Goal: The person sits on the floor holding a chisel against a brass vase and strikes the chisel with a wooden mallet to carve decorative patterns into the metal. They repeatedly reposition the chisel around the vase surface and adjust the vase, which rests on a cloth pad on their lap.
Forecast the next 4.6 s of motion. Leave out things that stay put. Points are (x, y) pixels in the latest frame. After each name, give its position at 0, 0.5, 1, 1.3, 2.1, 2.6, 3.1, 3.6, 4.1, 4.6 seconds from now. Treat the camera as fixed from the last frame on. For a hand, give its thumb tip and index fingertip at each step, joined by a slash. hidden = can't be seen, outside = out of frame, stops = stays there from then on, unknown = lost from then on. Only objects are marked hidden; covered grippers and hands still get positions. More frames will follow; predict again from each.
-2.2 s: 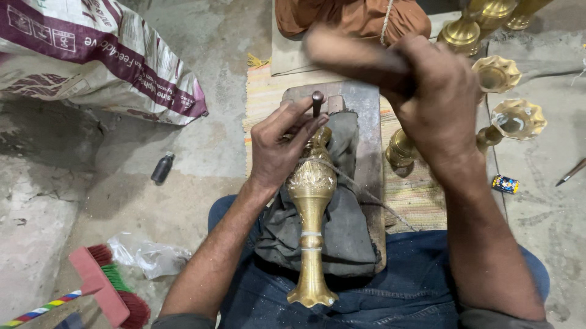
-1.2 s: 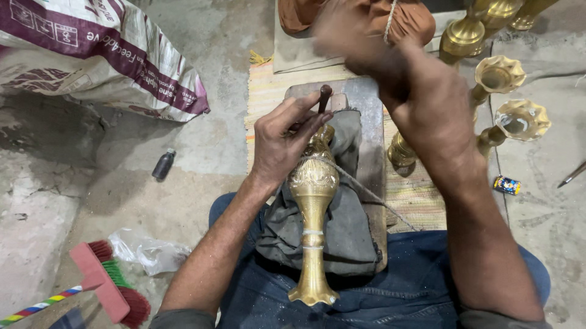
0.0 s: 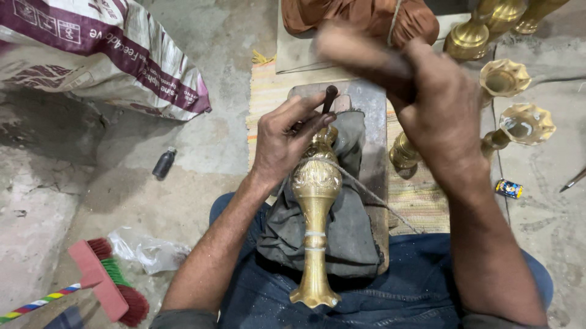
wooden mallet: (377, 62) (367, 71) (382, 51) (392, 44) (375, 62) (370, 82) (373, 71) (375, 72) (369, 82) (334, 88)
dark metal chisel: (328, 101) (308, 104) (313, 99) (314, 98) (316, 99) (316, 104) (316, 100) (317, 101) (316, 106) (300, 103)
left hand: (328, 121)/(326, 94) (316, 123)/(316, 98) (320, 120)/(316, 90) (318, 119)/(317, 90) (319, 121)/(319, 92) (318, 117)/(320, 89) (317, 121)/(321, 93) (316, 121)/(321, 93) (318, 122)/(325, 97) (307, 121)/(310, 100)
right hand: (394, 79)/(407, 60) (387, 96)/(399, 71) (386, 69)/(397, 51) (392, 78)/(405, 56) (383, 91)/(398, 70) (397, 93)/(407, 71) (392, 101)/(404, 76) (396, 95)/(404, 69) (395, 98)/(405, 75) (334, 126)/(340, 107)

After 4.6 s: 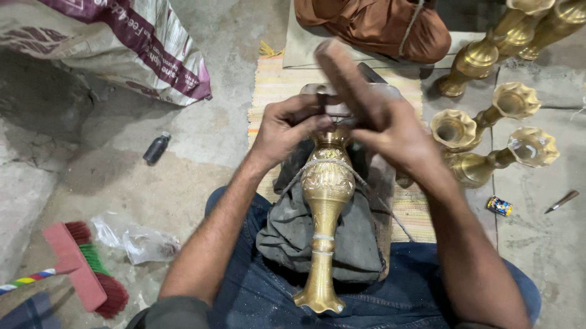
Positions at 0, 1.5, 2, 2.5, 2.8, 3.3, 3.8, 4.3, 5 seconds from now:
wooden mallet: (357, 91) (398, 87) (413, 68) (398, 82) (410, 63) (392, 85) (399, 79) (415, 66) (406, 64)
dark metal chisel: (322, 103) (347, 106) (348, 103) (347, 108) (347, 109) (350, 109) (342, 101) (350, 107) (351, 106)
left hand: (327, 122)/(333, 101) (347, 124)/(350, 97) (347, 126)/(353, 98) (349, 128)/(353, 101) (347, 129)/(348, 102) (350, 128)/(354, 100) (344, 123)/(344, 95) (349, 127)/(350, 100) (348, 127)/(352, 99)
right hand: (352, 129)/(360, 111) (423, 104)/(433, 85) (418, 104)/(429, 83) (420, 98)/(436, 73) (408, 93)/(424, 67) (419, 101)/(432, 81) (430, 95)/(439, 79) (422, 96)/(438, 75) (413, 96)/(429, 76)

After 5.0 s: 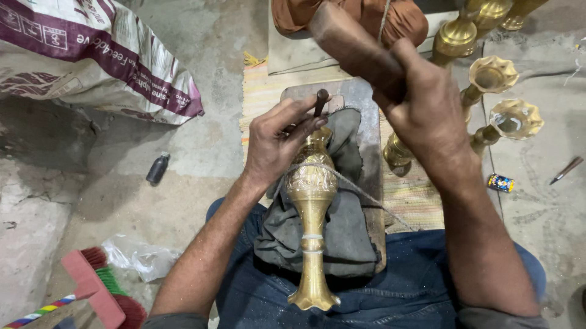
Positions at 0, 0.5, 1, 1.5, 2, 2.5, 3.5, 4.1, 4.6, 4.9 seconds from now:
wooden mallet: (366, 57) (349, 86) (327, 101) (329, 97) (327, 100) (318, 97) (368, 65) (369, 81) (368, 64) (364, 74)
dark metal chisel: (320, 104) (315, 111) (278, 107) (275, 108) (267, 108) (283, 105) (314, 103) (314, 107) (317, 100) (318, 99)
left hand: (320, 125)/(319, 97) (317, 126)/(318, 100) (285, 112)/(285, 93) (279, 112)/(281, 94) (274, 113)/(272, 97) (293, 115)/(289, 95) (320, 122)/(313, 98) (319, 121)/(315, 95) stops
right hand: (379, 87)/(390, 65) (373, 99)/(377, 76) (317, 134)/(326, 122) (316, 130)/(324, 121) (319, 132)/(319, 132) (318, 133)/(318, 117) (397, 95)/(398, 54) (395, 89)/(404, 71) (391, 88)/(400, 64) (386, 92)/(397, 68)

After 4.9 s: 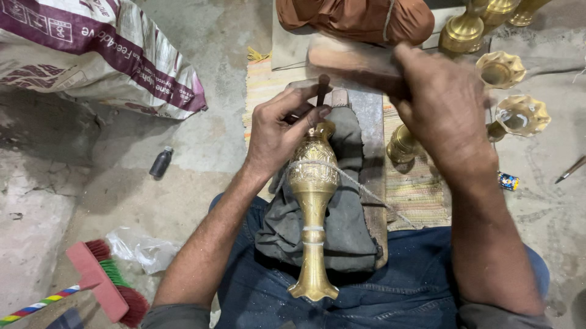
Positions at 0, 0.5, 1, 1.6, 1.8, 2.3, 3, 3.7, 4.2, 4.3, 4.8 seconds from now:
wooden mallet: (368, 68) (372, 62) (367, 73) (341, 73) (328, 91) (337, 87) (376, 60) (376, 48) (369, 67) (369, 66) (396, 38)
dark metal chisel: (321, 92) (322, 92) (322, 96) (301, 93) (286, 97) (319, 101) stops
left hand: (325, 115)/(322, 90) (325, 115)/(326, 87) (325, 114)/(325, 89) (308, 108)/(310, 86) (296, 108)/(296, 86) (324, 118)/(318, 91) (325, 118)/(321, 92) (324, 115)/(321, 90) (323, 117)/(318, 89) (325, 117)/(321, 94) (323, 116)/(319, 89)
right hand: (390, 86)/(402, 61) (395, 86)/(405, 65) (392, 89)/(401, 65) (343, 117)/(347, 96) (325, 128)/(330, 131) (335, 124)/(341, 114) (396, 78)/(406, 56) (386, 87)/(399, 66) (388, 84)/(400, 60) (393, 78)/(404, 54) (388, 78)/(399, 60)

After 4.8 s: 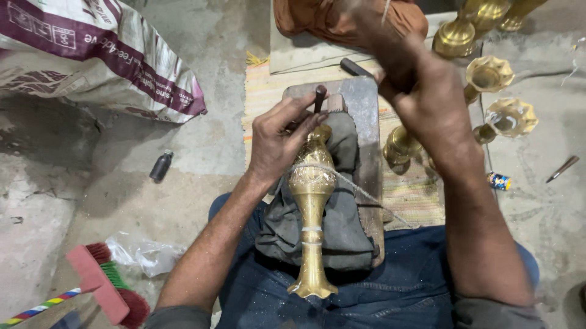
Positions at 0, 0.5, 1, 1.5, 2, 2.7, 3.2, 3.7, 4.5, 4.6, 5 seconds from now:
wooden mallet: (389, 46) (358, 77) (364, 78) (367, 60) (329, 94) (331, 103) (355, 71) (360, 72) (362, 71) (373, 42) (371, 56)
dark metal chisel: (319, 101) (320, 101) (318, 103) (317, 102) (287, 101) (308, 107) (315, 104) stops
left hand: (320, 120)/(317, 94) (322, 120)/(318, 95) (320, 120)/(319, 99) (318, 120)/(315, 97) (295, 113)/(294, 92) (316, 120)/(310, 100) (321, 117)/(312, 95) (322, 122)/(315, 100) stops
right hand: (382, 83)/(392, 66) (380, 86)/(389, 65) (390, 84)/(393, 66) (378, 92)/(389, 73) (320, 129)/(320, 125) (323, 128)/(324, 130) (384, 93)/(384, 60) (388, 81)/(400, 63) (396, 81)/(404, 70) (390, 84)/(401, 76) (385, 93)/(391, 70)

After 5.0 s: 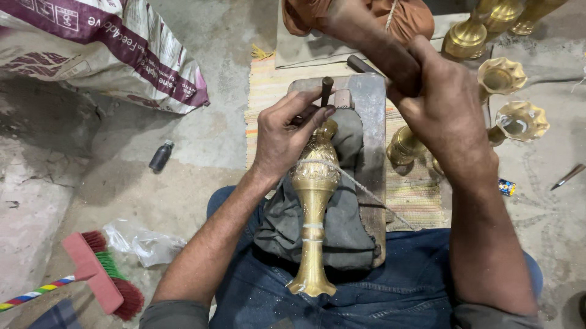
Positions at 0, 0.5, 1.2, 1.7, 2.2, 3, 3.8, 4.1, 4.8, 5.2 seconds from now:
wooden mallet: (383, 50) (372, 73) (378, 55) (371, 66) (372, 61) (368, 69) (333, 92) (337, 92) (376, 61) (369, 65)
dark metal chisel: (325, 94) (326, 97) (328, 93) (329, 93) (330, 94) (329, 95) (293, 93) (320, 100) (319, 96) (322, 102)
left hand: (329, 115)/(323, 93) (331, 113)/(327, 89) (330, 114)/(328, 87) (329, 115)/(329, 89) (331, 116)/(332, 89) (330, 116)/(331, 95) (305, 106)/(303, 90) (325, 115)/(318, 93) (326, 115)/(319, 91) (329, 119)/(324, 97)
right hand: (396, 90)/(404, 65) (399, 87)/(407, 63) (388, 87)/(403, 67) (393, 85)/(404, 70) (394, 86)/(400, 64) (391, 87)/(399, 67) (331, 128)/(336, 128) (332, 128)/(335, 121) (390, 78)/(408, 57) (388, 82)/(404, 59)

